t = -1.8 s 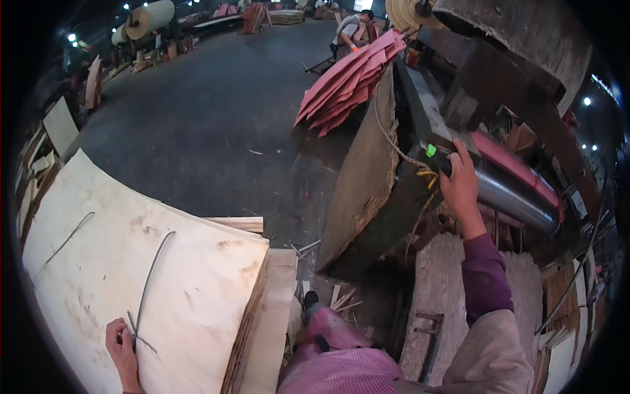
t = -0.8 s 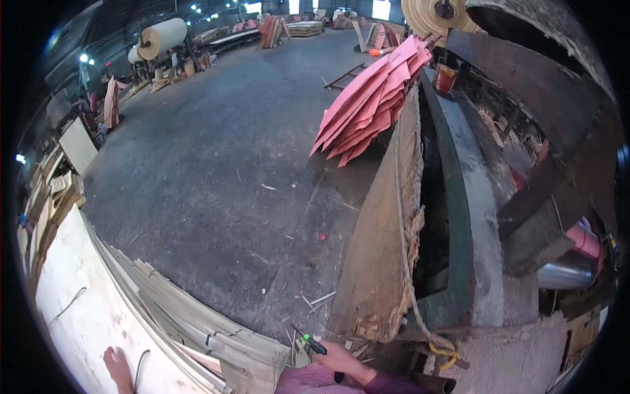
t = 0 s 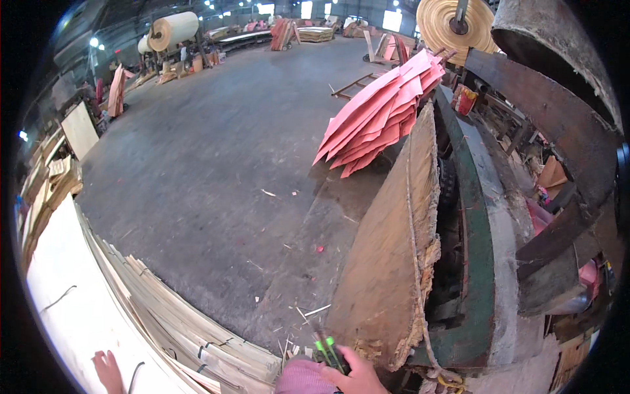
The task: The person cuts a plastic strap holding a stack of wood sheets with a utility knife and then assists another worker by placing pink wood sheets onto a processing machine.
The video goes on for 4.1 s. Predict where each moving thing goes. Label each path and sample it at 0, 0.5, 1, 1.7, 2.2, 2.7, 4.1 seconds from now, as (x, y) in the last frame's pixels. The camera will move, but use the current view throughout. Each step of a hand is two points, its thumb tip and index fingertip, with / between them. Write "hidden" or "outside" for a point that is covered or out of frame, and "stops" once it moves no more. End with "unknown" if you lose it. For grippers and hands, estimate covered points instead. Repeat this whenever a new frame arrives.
green and black utility knife: (329, 353) (341, 335) (372, 315) (297, 198) (301, 140) (316, 112) (385, 94)
left hand: (106, 352)/(101, 353) (228, 279)/(223, 275) (227, 348)/(228, 348) (296, 199)/(300, 203) (298, 142)/(301, 144) (320, 111)/(319, 114) (387, 94)/(383, 93)
right hand: (324, 368)/(332, 350) (336, 350)/(343, 333) (363, 324)/(378, 318) (293, 203)/(300, 199) (297, 142)/(305, 139) (318, 127)/(326, 133) (304, 146)/(303, 153)

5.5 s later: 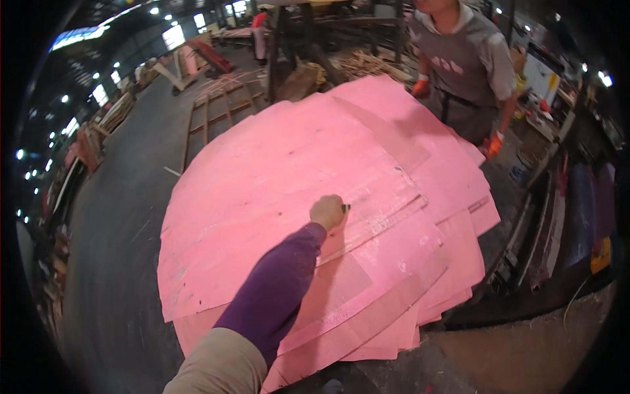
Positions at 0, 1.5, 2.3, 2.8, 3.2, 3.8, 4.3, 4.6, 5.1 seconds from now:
green and black utility knife: (344, 208) hidden hidden hidden hidden outside (571, 303) hidden hidden
right hand: outside outside/(527, 391) (553, 373)/(551, 378) unknown

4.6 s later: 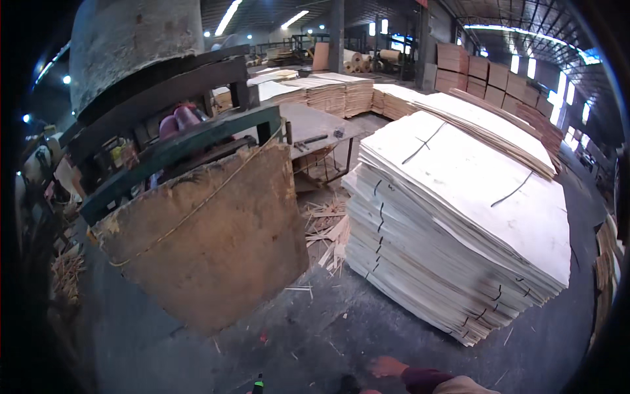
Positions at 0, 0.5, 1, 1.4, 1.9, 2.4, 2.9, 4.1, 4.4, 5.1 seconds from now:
green and black utility knife: (258, 387) (276, 304) (272, 287) (294, 246) (303, 188) (306, 174) (300, 179) (305, 137) (305, 130) (296, 138)
left hand: outside/(256, 393) (272, 314)/(273, 314) (269, 294)/(282, 293) (290, 251)/(303, 252) (295, 189)/(309, 191) (299, 173)/(310, 176) (294, 178)/(303, 182) (305, 137)/(303, 138) (308, 128)/(307, 134) (295, 140)/(296, 142)
right hand: (368, 369)/(373, 371) (340, 337)/(341, 337) (319, 288)/(320, 291) (364, 187)/(363, 187) (397, 163)/(402, 155) (382, 135)/(383, 132) (383, 137)/(384, 134) (356, 157)/(359, 158) (359, 182)/(361, 185) (351, 168)/(352, 171)

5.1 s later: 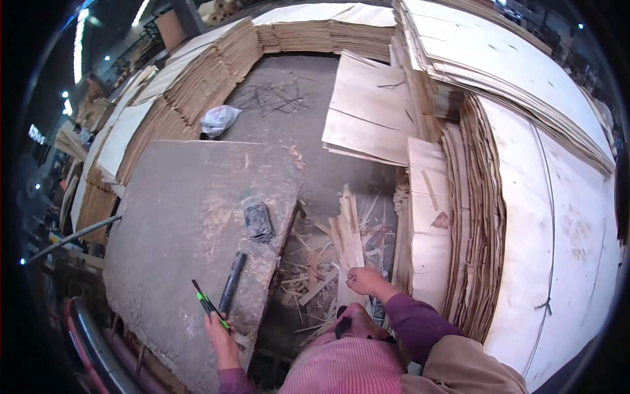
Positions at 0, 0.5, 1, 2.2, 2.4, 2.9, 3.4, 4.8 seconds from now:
green and black utility knife: (210, 307) (208, 272) (224, 235) (232, 196) (228, 196) (231, 212) (234, 212) (298, 166)
left hand: (213, 314)/(218, 314) (202, 275)/(212, 276) (224, 239)/(235, 238) (236, 200)/(238, 202) (232, 200)/(235, 202) (239, 213)/(241, 214) (237, 208)/(242, 214) (303, 168)/(307, 170)
right hand: (348, 283)/(350, 279) (321, 275)/(321, 272) (361, 223)/(363, 226) (337, 131)/(331, 123) (339, 140)/(336, 132) (345, 158)/(343, 149) (343, 144)/(346, 145) (251, 103)/(250, 104)

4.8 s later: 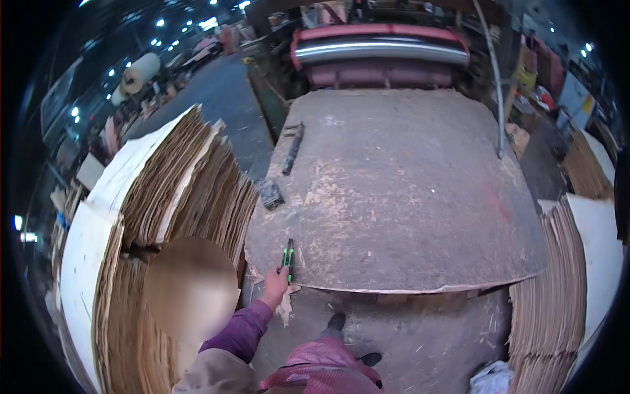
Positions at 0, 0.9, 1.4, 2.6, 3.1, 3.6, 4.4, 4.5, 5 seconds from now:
green and black utility knife: (287, 263) (272, 237) stops
left hand: (286, 268)/(286, 271) (276, 257)/(269, 250) (291, 287)/(289, 291) (369, 278)/(370, 275) (461, 286)/(457, 285) (477, 265)/(472, 270) (466, 250)/(459, 253) (453, 252)/(442, 253) (426, 265)/(406, 259)
right hand: outside (437, 353)/(435, 355) (458, 283)/(458, 281) (445, 346)/(448, 347) (470, 352)/(471, 355) (503, 350)/(500, 352) (522, 319)/(518, 323) (536, 304)/(533, 307) (590, 291)/(593, 289)

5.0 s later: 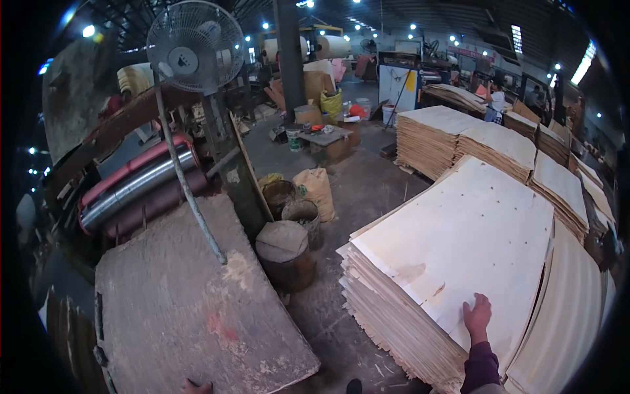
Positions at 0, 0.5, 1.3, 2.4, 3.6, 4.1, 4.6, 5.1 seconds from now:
left hand: (206, 383)/(192, 382) (205, 388)/(196, 382) (216, 385)/(209, 384) (225, 386)/(222, 384) stops
right hand: (466, 305)/(473, 297) (467, 318)/(477, 308) (471, 306)/(478, 295) (464, 310)/(473, 301) (458, 316)/(469, 306) stops

